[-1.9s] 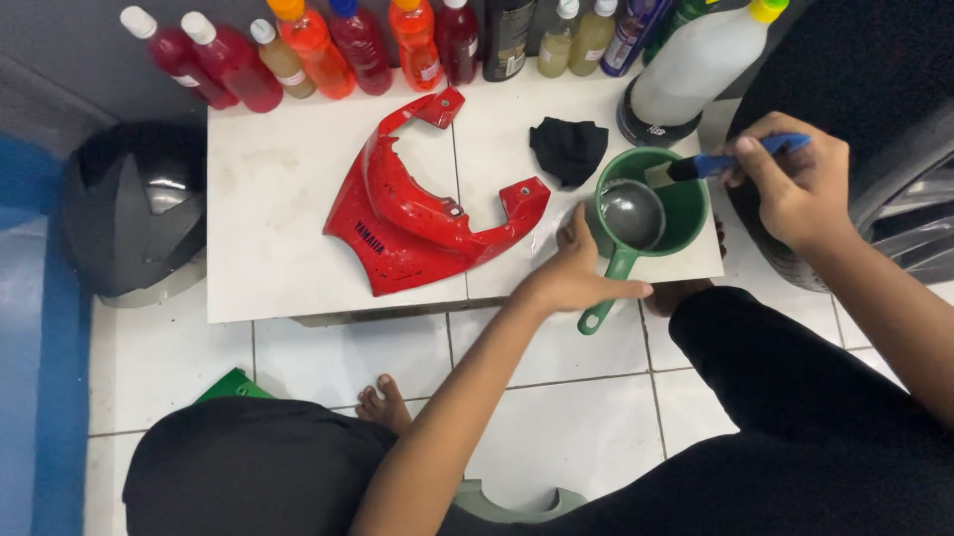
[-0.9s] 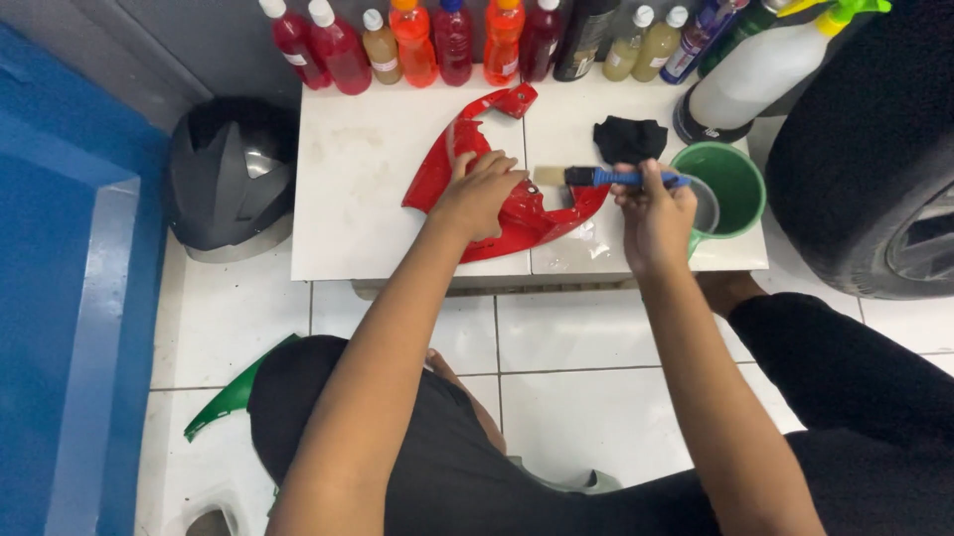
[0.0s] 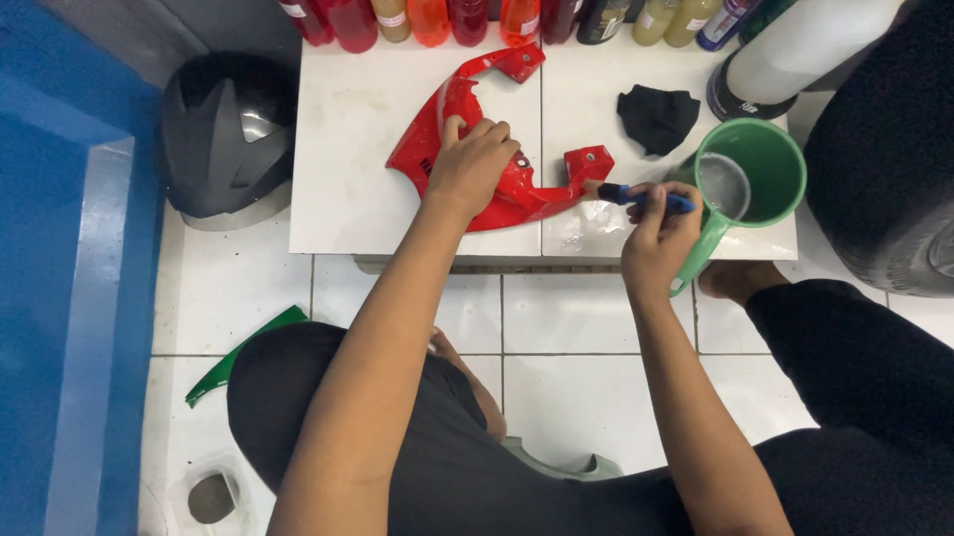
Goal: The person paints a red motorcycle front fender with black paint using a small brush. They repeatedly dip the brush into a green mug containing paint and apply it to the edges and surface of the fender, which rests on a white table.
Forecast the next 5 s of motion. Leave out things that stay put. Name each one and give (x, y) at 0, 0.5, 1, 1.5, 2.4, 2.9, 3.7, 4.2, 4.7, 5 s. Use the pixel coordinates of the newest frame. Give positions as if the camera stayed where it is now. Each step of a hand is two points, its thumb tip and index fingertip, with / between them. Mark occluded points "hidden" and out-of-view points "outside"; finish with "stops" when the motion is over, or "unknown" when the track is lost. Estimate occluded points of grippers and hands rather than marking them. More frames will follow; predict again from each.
blue-handled paint brush: (638, 197) (607, 204) (571, 212) (562, 219) (635, 196) (630, 190) (640, 178) (639, 176) (591, 176) (630, 169)
right hand: (661, 188)/(658, 188) (636, 191)/(631, 194) (585, 203)/(583, 207) (570, 211)/(569, 214) (660, 185)/(652, 188) (659, 181)/(653, 183) (654, 175)/(649, 177) (656, 167)/(651, 169) (599, 171)/(594, 176) (644, 167)/(640, 169)

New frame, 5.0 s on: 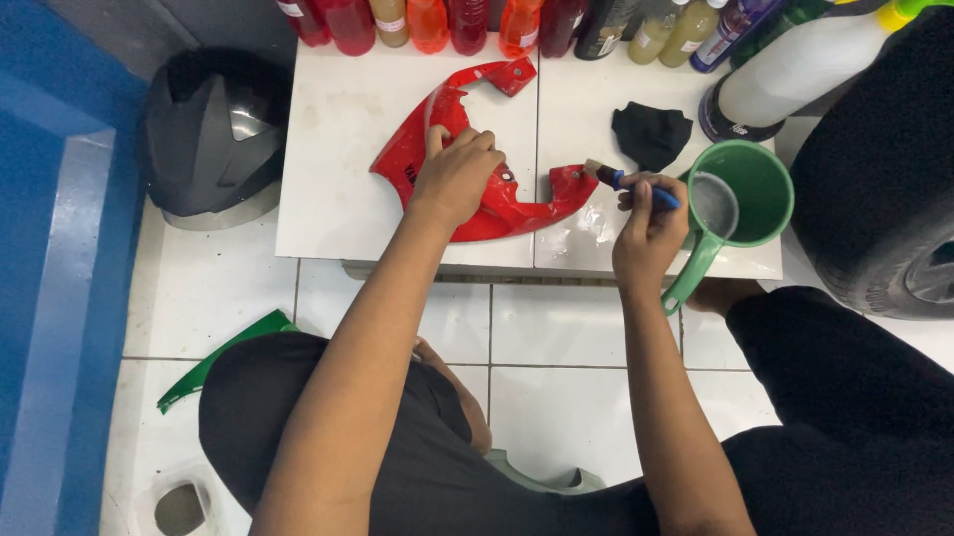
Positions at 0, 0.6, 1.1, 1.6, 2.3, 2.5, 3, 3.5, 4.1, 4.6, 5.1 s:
blue-handled paint brush: (632, 183) (633, 187) (634, 186) (632, 191) (638, 199) (602, 207) (621, 209) (627, 205) (589, 212) (593, 210) (584, 218)
right hand: (646, 181)/(641, 183) (647, 186)/(643, 189) (649, 185)/(644, 186) (646, 189)/(640, 190) (653, 196)/(647, 198) (609, 204)/(602, 207) (628, 203)/(622, 204) (648, 198)/(642, 199) (599, 206)/(591, 209) (615, 198)/(608, 203) (590, 208)/(585, 214)

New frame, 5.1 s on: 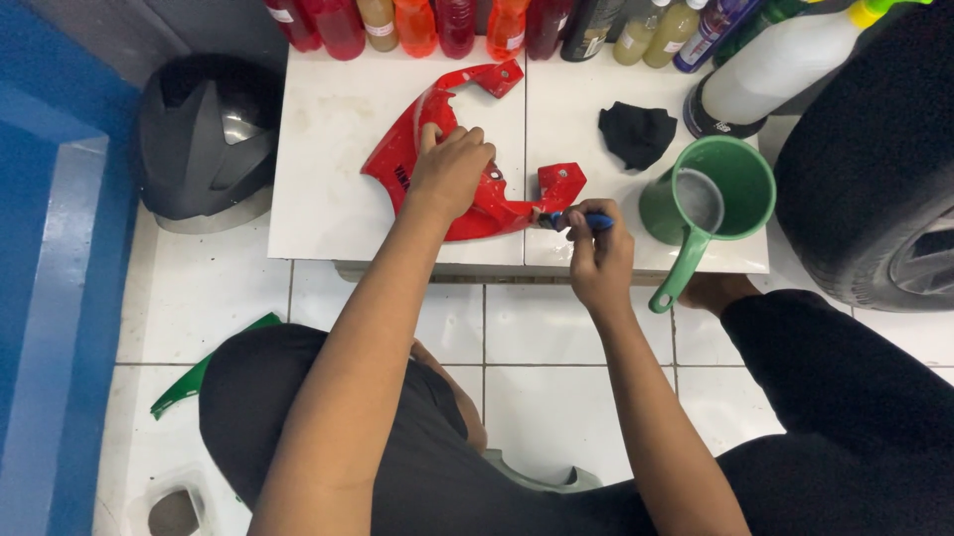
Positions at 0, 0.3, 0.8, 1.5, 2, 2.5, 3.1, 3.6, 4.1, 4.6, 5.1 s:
blue-handled paint brush: (572, 220) (605, 207) (587, 211) (590, 206) (575, 207) (572, 206) (589, 205) (588, 206) (573, 210) (569, 212) (589, 207)
right hand: (578, 210)/(573, 216) (618, 198)/(614, 201) (599, 197)/(596, 204) (604, 193)/(599, 198) (590, 195)/(583, 199) (584, 195)/(581, 200) (597, 193)/(592, 198) (600, 191)/(595, 197) (588, 197)/(582, 202) stops

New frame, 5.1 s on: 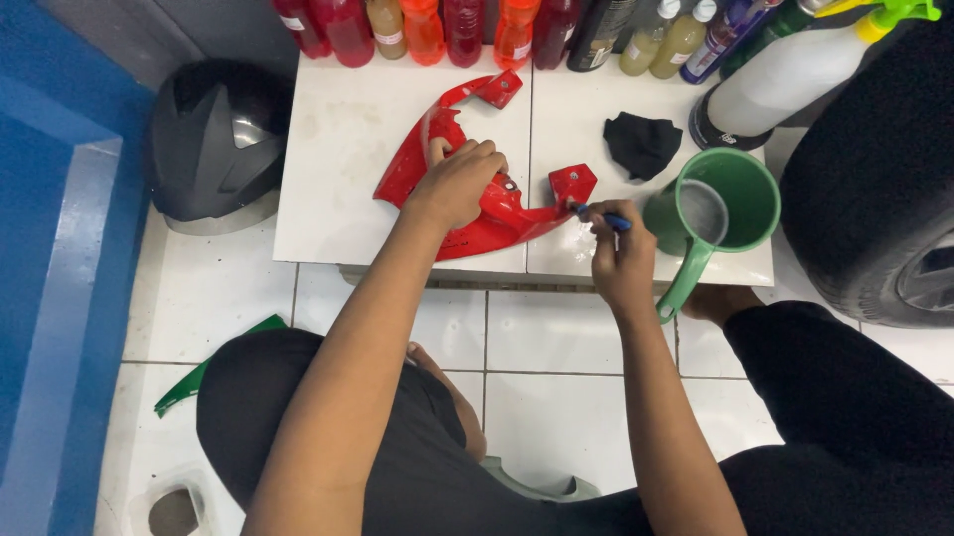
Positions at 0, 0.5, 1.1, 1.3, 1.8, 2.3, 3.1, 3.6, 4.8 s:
blue-handled paint brush: (599, 216) (633, 198) (626, 188) (588, 192) (599, 183) (611, 186) (591, 210) (589, 219) (561, 232)
right hand: (597, 211)/(590, 215) (645, 194)/(638, 197) (637, 184)/(631, 188) (597, 189)/(593, 194) (602, 182)/(596, 186) (618, 184)/(612, 187) (603, 205)/(599, 209) (597, 215)/(591, 218) (564, 223)/(559, 227)

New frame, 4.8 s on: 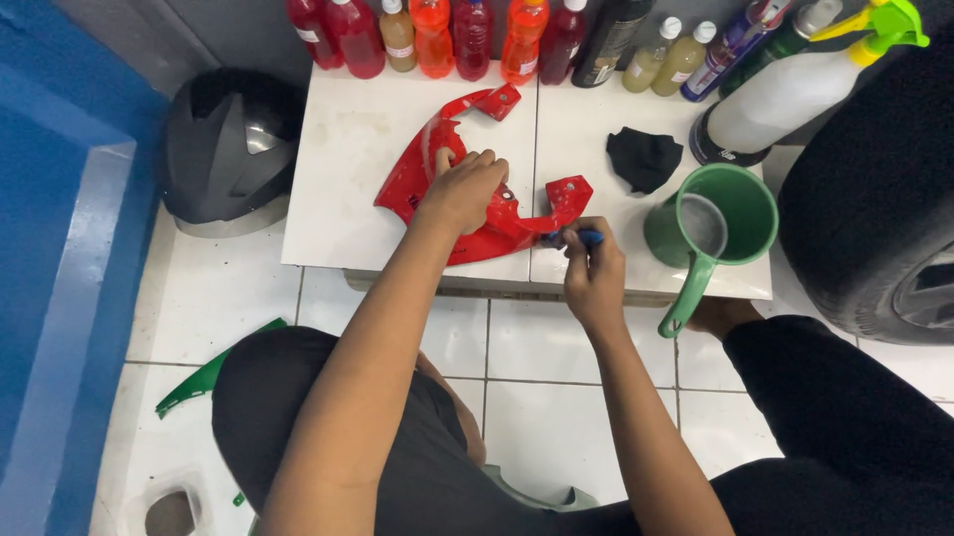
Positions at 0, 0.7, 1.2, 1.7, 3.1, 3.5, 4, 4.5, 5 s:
blue-handled paint brush: (569, 238) (573, 228) (583, 225) (771, 197) (748, 215) (759, 209) (778, 198) (781, 196) (747, 208)
red Yamaha motorcycle fender: (447, 204) (450, 204) (450, 204) (447, 199) (470, 194) stops
green plastic mug with long handle: (718, 217) (718, 217) (718, 217) (718, 217) (741, 211) stops
left hand: (470, 206)/(499, 184) (474, 207)/(501, 185) (474, 205)/(501, 182) (557, 235)/(567, 206) (697, 273)/(667, 204) (690, 270)/(664, 199) stops
right hand: (573, 229)/(567, 234) (587, 217)/(581, 223) (593, 216)/(589, 222) (818, 186)/(808, 192) (778, 196)/(762, 202) (787, 197)/(772, 203) (778, 201)/(771, 202) (803, 193)/(787, 193) (786, 200)/(770, 201)

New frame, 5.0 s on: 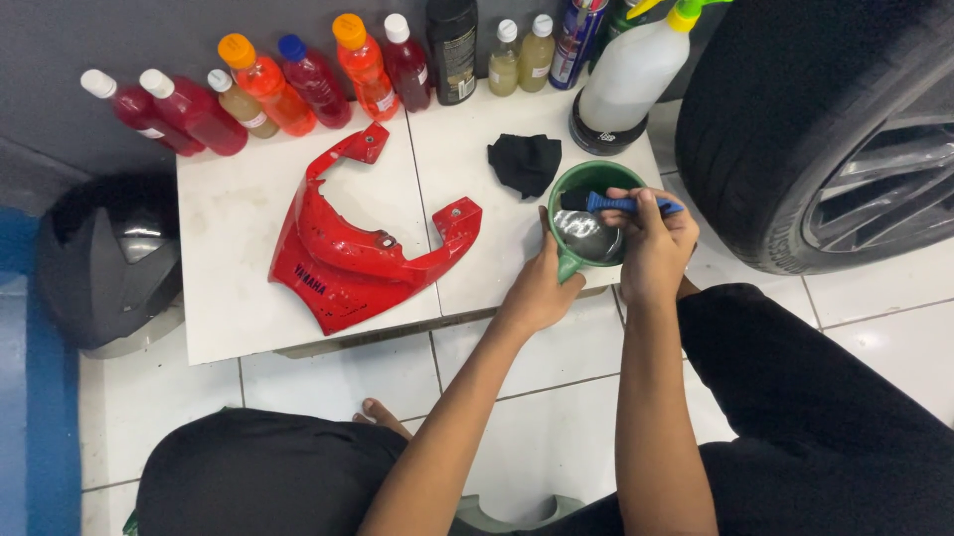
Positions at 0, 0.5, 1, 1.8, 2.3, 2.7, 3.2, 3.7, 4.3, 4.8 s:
blue-handled paint brush: (614, 204) (640, 193) (633, 189) (616, 203) (627, 201) (631, 190) (650, 186) (495, 200) (505, 194) (482, 206)
left hand: (576, 279)/(543, 210) (577, 280)/(549, 222) (575, 280)/(549, 219) (579, 279)/(555, 225) (576, 278)/(548, 219) (579, 276)/(555, 217) (588, 260)/(530, 209) (399, 187)/(379, 141) (356, 235)/(364, 213) (353, 244)/(361, 222)
right hand: (646, 189)/(633, 192) (650, 182)/(644, 190) (641, 187)/(632, 192) (639, 185)/(628, 192) (652, 180)/(644, 190) (637, 186)/(629, 198) (684, 172)/(672, 178) (507, 189)/(496, 189) (512, 193)/(503, 188) (496, 203)/(487, 202)

